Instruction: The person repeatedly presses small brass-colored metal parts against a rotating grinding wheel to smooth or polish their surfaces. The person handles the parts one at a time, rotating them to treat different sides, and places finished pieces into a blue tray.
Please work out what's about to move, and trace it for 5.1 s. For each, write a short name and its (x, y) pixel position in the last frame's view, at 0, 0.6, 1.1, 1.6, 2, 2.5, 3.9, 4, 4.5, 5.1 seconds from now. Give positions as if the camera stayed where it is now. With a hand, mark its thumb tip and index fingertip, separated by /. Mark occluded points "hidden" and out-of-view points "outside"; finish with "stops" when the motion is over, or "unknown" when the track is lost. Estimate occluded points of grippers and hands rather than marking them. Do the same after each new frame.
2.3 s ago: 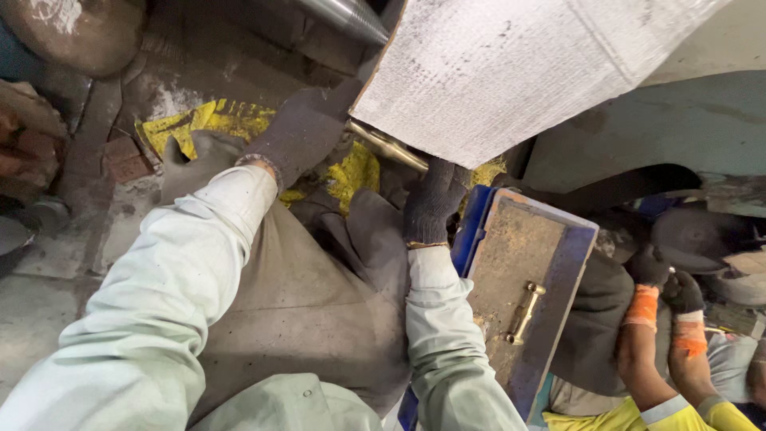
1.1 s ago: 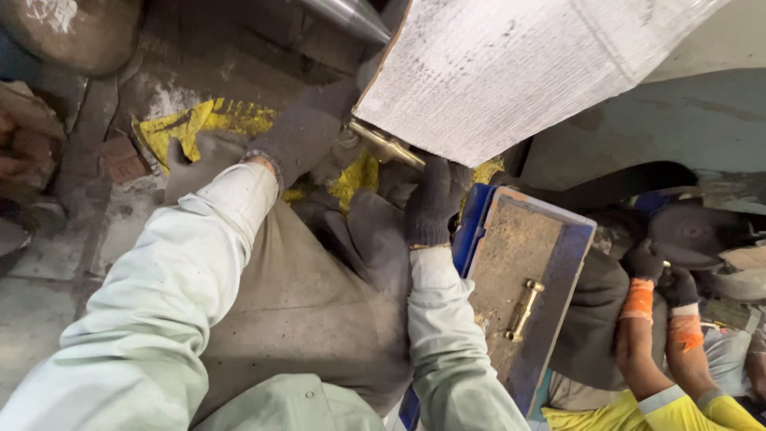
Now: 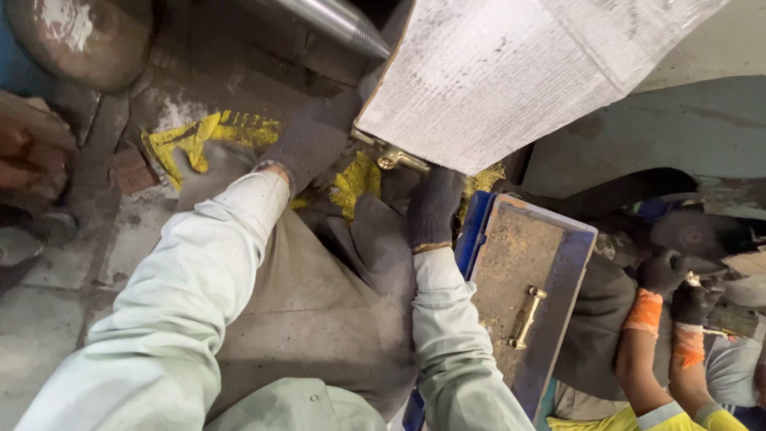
brass faucet body: (391, 153) (354, 136) (379, 178) (403, 354) (417, 364) (410, 255) hidden hidden hidden hidden
left hand: (357, 126)/(361, 101) (357, 140)/(365, 112) (353, 135)/(365, 119) (441, 261)/(416, 279) (468, 279)/(450, 282) (405, 241)/(406, 221) (351, 129)/(339, 119) (355, 133)/(348, 125) (349, 131)/(333, 129) (338, 126)/(328, 125)
right hand: (431, 172)/(436, 154) (418, 164)/(421, 150) (393, 216)/(396, 199) (352, 416)/(386, 415) (358, 416)/(403, 407) (444, 251)/(440, 238) (377, 126)/(400, 111) (379, 122)/(401, 107) (376, 141)/(397, 124) (375, 136)/(396, 119)

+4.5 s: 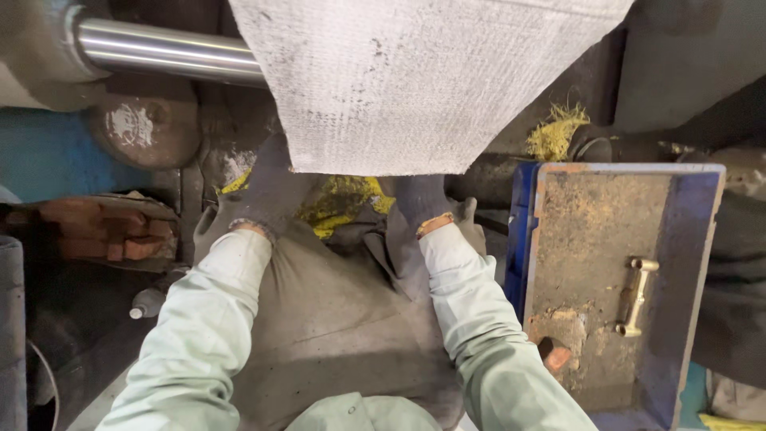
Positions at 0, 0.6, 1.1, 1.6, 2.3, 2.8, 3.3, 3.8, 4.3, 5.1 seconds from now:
left hand: (325, 157)/(317, 158) (319, 153)/(317, 154) (317, 171)/(322, 146) (317, 144)/(333, 130) (317, 140)/(326, 125) (308, 142)/(323, 127) (314, 145)/(322, 137) (313, 148)/(312, 142) (318, 150)/(327, 143) (308, 145)/(312, 143)
right hand: (381, 147)/(398, 122) (379, 143)/(394, 117) (384, 146)/(399, 121) (416, 141)/(432, 125) (400, 138)/(419, 115) (423, 141)/(430, 121) (387, 148)/(399, 121) (390, 148)/(400, 123) (398, 146)/(411, 122) (386, 161)/(393, 132)

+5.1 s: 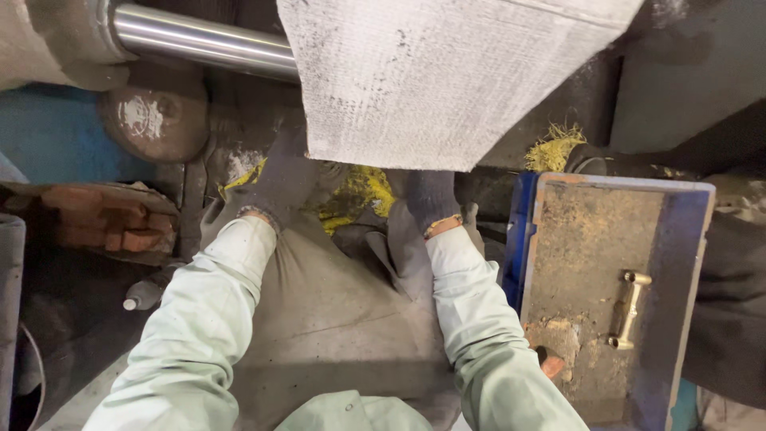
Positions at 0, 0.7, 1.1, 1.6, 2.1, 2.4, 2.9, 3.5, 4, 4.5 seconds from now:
brass faucet body: hidden (370, 151) (369, 153) (369, 155) (397, 357) (418, 361) (429, 399) (368, 209) (363, 154) hidden
left hand: (321, 135)/(323, 133) (326, 132)/(341, 121) (325, 152)/(338, 129) (339, 148)/(336, 116) (387, 264)/(419, 246) (438, 259)/(462, 233) (462, 296)/(485, 288) (321, 167)/(330, 175) (313, 97)/(322, 78) (325, 98)/(331, 70)
right hand: (396, 156)/(405, 127) (408, 142)/(415, 123) (409, 135)/(423, 113) (385, 142)/(391, 119) outside/(409, 394) outside/(416, 422) outside (388, 234)/(394, 213) (367, 175)/(367, 167) (384, 164)/(375, 159)

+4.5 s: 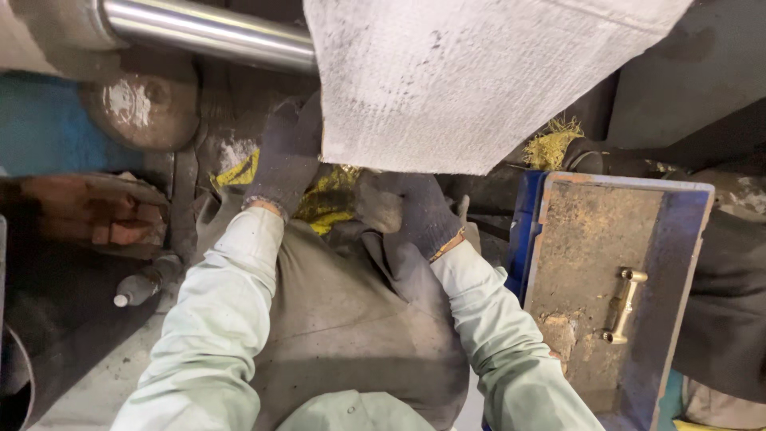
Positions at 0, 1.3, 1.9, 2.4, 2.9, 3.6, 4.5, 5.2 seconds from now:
brass faucet body: hidden (361, 167) (335, 333) (241, 354) (220, 330) (191, 253) (193, 255) (209, 263)
reddish polishing compound block: (551, 367) (551, 367) (551, 367) (551, 367) (549, 332) (376, 183) (379, 172) (445, 222)
left hand: (325, 114)/(331, 85) (324, 107)/(327, 108) (359, 360)/(368, 338) (312, 339)/(318, 325) (265, 297)/(257, 294) (238, 278)/(236, 261) (241, 287)/(235, 277) (248, 285)/(256, 274)
right hand: (385, 177)/(375, 172) (390, 173)/(382, 167) (339, 400)/(348, 363) (581, 340)/(598, 334) (531, 325)/(529, 336) (361, 198)/(361, 173) (361, 192)/(380, 173) (416, 236)/(447, 197)

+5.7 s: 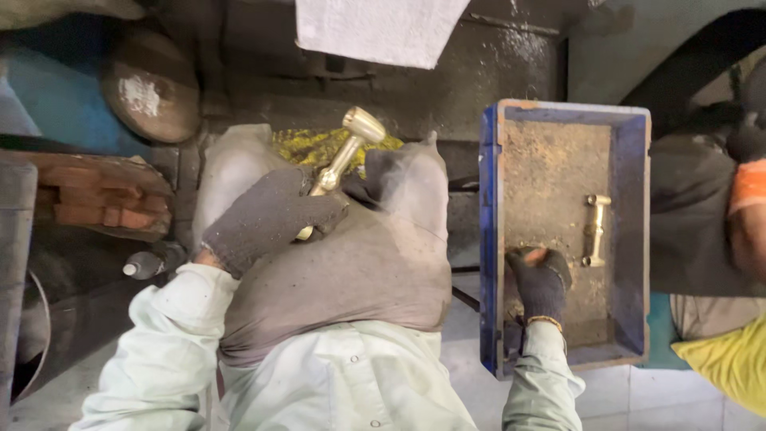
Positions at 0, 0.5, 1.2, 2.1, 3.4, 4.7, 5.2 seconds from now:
brass faucet body: (327, 180) (378, 225) (327, 108) (300, 123) (327, 102) (355, 137) hidden
reddish polishing compound block: (534, 256) (523, 276) (523, 276) (523, 276) (523, 276) hidden (538, 278)
left hand: (339, 205)/(324, 213) (368, 251)/(346, 258) (311, 117)/(316, 110) (297, 117)/(301, 108) (297, 94)/(290, 74) (326, 128)/(339, 128) unknown
right hand: (512, 254)/(538, 255) (426, 242)/(433, 188) (375, 106)/(370, 106) (343, 106)/(348, 80) (370, 110)/(365, 94) (484, 186)/(483, 179) (525, 284)/(551, 285)

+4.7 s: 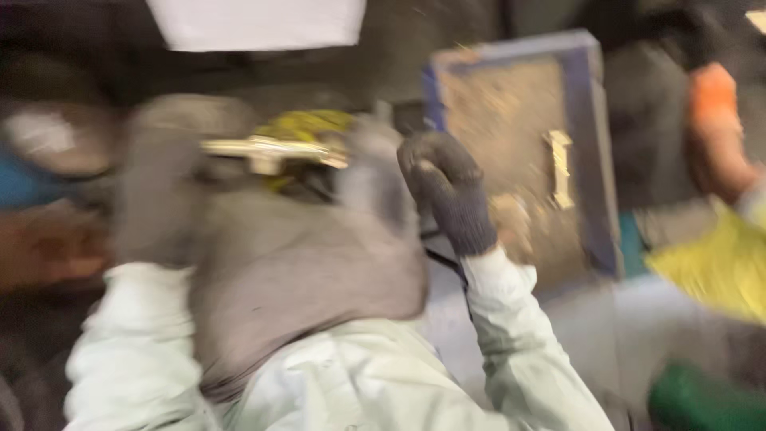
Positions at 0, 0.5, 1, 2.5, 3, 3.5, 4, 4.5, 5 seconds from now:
brass faucet body: (263, 151) hidden hidden (219, 105) (223, 126) (248, 154) (222, 108) (231, 91) (245, 115)
reddish polishing compound block: hidden (502, 234) hidden (258, 103) (465, 162) hidden hidden hidden hidden
right hand: (418, 168)/(417, 160) (493, 242)/(518, 236) (496, 251)/(505, 237) (263, 122)/(257, 106) (452, 170)/(462, 161) (454, 188)/(479, 163) (273, 116)/(277, 100) (284, 107)/(279, 99) (288, 121)/(286, 108)

